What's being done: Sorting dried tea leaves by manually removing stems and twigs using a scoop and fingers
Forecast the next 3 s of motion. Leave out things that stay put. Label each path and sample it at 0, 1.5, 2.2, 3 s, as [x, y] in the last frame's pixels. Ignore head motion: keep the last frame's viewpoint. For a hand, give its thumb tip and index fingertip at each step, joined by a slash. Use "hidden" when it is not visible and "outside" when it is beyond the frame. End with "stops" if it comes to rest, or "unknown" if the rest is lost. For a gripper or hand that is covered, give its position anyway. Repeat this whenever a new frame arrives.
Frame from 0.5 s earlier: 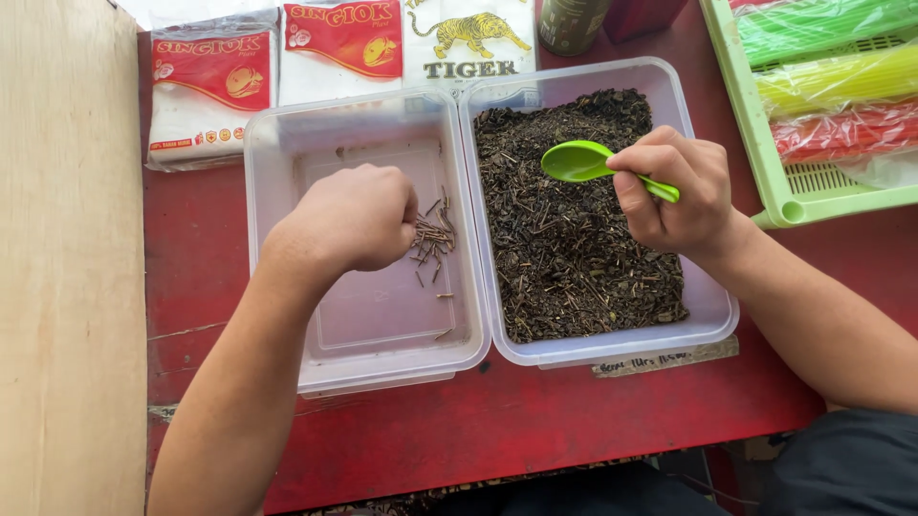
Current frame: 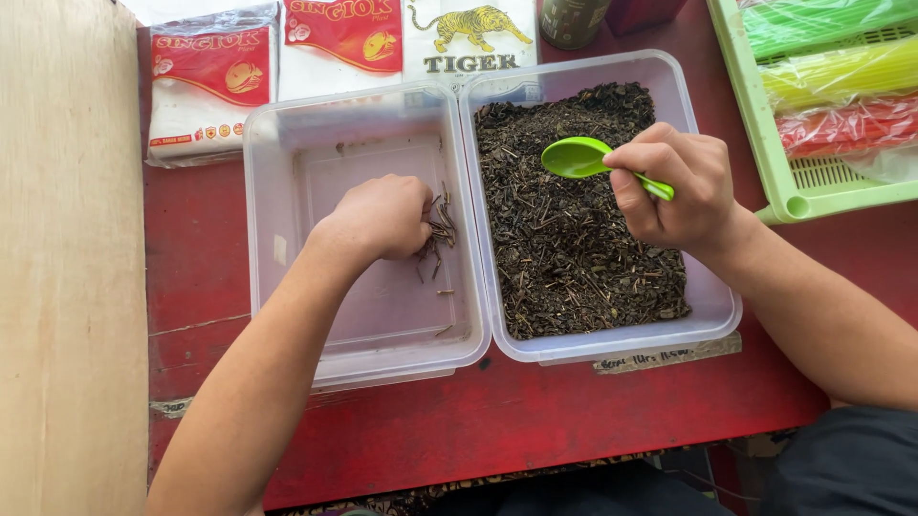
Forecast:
green plastic spoon: [601, 162] [614, 199] [604, 192] [611, 173]
left hand: [421, 229]/[415, 230] [532, 214]/[511, 203] [536, 214]/[513, 203] [560, 194]/[519, 204]
right hand: [613, 165]/[608, 162] [622, 164]/[620, 183] [614, 156]/[611, 171] [633, 139]/[626, 154]

